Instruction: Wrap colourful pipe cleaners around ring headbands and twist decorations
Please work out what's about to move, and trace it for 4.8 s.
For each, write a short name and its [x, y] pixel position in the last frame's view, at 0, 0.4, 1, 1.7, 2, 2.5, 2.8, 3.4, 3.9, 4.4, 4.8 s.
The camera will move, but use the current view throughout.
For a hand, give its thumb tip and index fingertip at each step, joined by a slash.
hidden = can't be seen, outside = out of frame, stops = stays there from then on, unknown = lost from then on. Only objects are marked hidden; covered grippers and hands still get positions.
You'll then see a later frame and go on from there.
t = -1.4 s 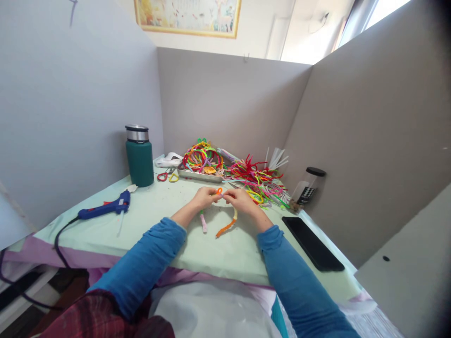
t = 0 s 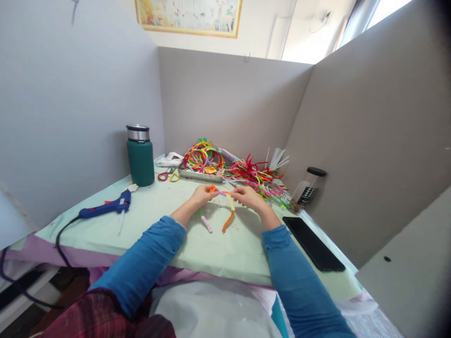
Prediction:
multicoloured wrapped headband: [221, 193] [223, 194] [220, 194] [220, 193] [220, 192] [221, 195] [220, 195] [219, 194] [220, 194] [221, 191] [232, 178]
orange pipe cleaner: [220, 192] [224, 191] [222, 192] [219, 194] [219, 193] [219, 193] [218, 195] [220, 195] [220, 194] [220, 190] [231, 184]
left hand: [220, 193]/[219, 194] [222, 193]/[216, 199] [223, 192]/[217, 197] [224, 191]/[220, 195] [223, 194]/[220, 192] [224, 197]/[220, 201] [223, 199]/[218, 200] [225, 195]/[220, 197] [224, 198]/[222, 195] [223, 192]/[219, 185] [228, 193]/[230, 189]
right hand: [232, 195]/[233, 199] [229, 193]/[233, 196] [224, 193]/[227, 195] [224, 194]/[221, 193] [224, 194]/[222, 191] [223, 196]/[223, 198] [223, 196]/[222, 196] [225, 193]/[223, 191] [227, 194]/[223, 193] [225, 192]/[224, 192] [236, 180]/[237, 178]

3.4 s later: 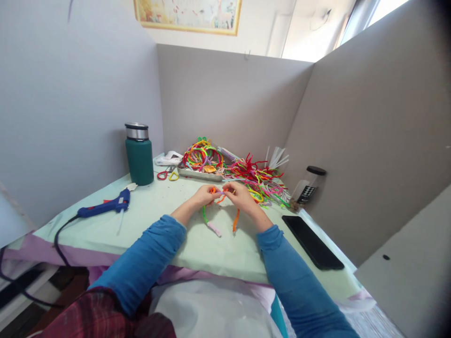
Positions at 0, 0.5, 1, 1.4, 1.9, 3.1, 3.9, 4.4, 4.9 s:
multicoloured wrapped headband: [219, 193] [220, 193] [221, 190] [232, 176] [224, 175] [219, 179] [218, 184] stops
orange pipe cleaner: [220, 194] [220, 192] [220, 189] [231, 183] [223, 181] [222, 183] stops
left hand: [225, 194]/[220, 196] [224, 197]/[221, 194] [222, 191]/[218, 184] [227, 192]/[230, 188] [223, 182]/[229, 177] [218, 177]/[216, 184] unknown
right hand: [225, 192]/[223, 190] [227, 193]/[223, 192] [224, 191]/[224, 191] [236, 179]/[236, 177] [225, 183]/[223, 171] [229, 182]/[226, 185] stops

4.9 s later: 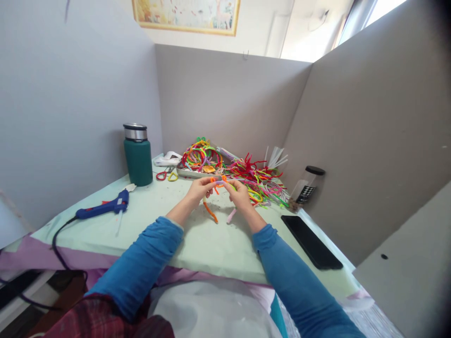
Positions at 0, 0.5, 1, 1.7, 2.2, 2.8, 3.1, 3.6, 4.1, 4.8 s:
left hand: [219, 183]/[219, 180] [219, 183]/[217, 184] [219, 184]/[215, 185] [221, 189]/[218, 186] [221, 188]/[219, 186] [221, 186]/[219, 187] [220, 186]/[218, 188] [221, 188]/[219, 188] [220, 187]/[217, 190] [222, 189]/[219, 192]
right hand: [224, 183]/[224, 185] [222, 186]/[222, 187] [222, 188]/[221, 188] [221, 188]/[222, 189] [222, 185]/[223, 191] [223, 184]/[226, 188] [221, 188]/[223, 191] [221, 188]/[222, 191] [218, 192]/[221, 186] [216, 191]/[217, 190]

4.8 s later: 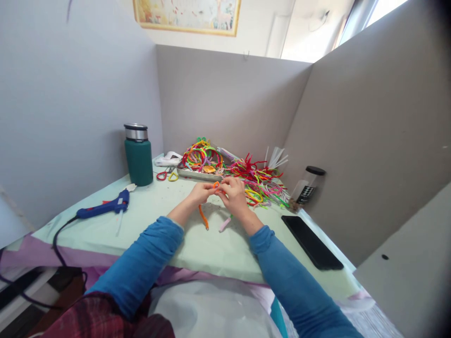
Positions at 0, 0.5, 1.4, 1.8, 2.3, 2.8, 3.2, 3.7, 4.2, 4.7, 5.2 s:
right hand: [217, 191]/[217, 190] [221, 189]/[220, 184] [219, 192]/[222, 194] [222, 191]/[222, 192] [223, 189]/[221, 188] [221, 190]/[217, 189] [221, 189]/[218, 190] [222, 190]/[222, 195] [227, 190]/[226, 195] [226, 188]/[223, 190] [226, 187]/[222, 187]

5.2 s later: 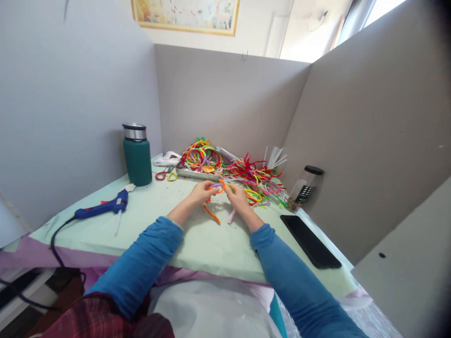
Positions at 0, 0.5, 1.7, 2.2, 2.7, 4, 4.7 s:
multicoloured wrapped headband: [216, 186] [215, 188] [213, 196] [215, 190] [216, 191] [214, 191] [220, 184]
orange pipe cleaner: [221, 186] [221, 187] [214, 197] [221, 186] [222, 187] [220, 188] [224, 190]
left hand: [221, 190]/[219, 188] [218, 193]/[218, 192] [219, 187]/[219, 188] [219, 193]/[216, 197] [219, 193]/[217, 198] [209, 187]/[213, 182] [221, 198]/[219, 199]
right hand: [225, 187]/[221, 187] [224, 188]/[222, 190] [218, 195]/[219, 199] [219, 189]/[221, 193] [218, 189]/[221, 195] [218, 190]/[222, 195] [227, 185]/[230, 190]

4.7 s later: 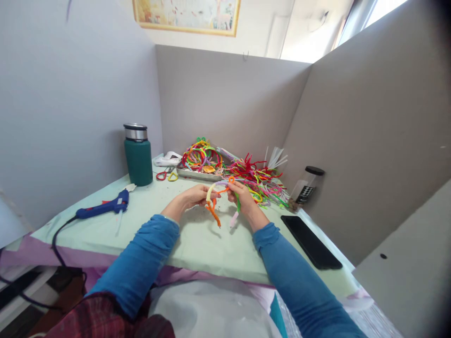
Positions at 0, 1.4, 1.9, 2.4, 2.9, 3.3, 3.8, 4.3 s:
left hand: [221, 198]/[219, 199] [219, 195]/[220, 197] [217, 191]/[219, 188] [217, 191]/[217, 192] [216, 192]/[216, 192] [218, 191]/[216, 191] [218, 184]/[215, 186] [218, 185]/[215, 185]

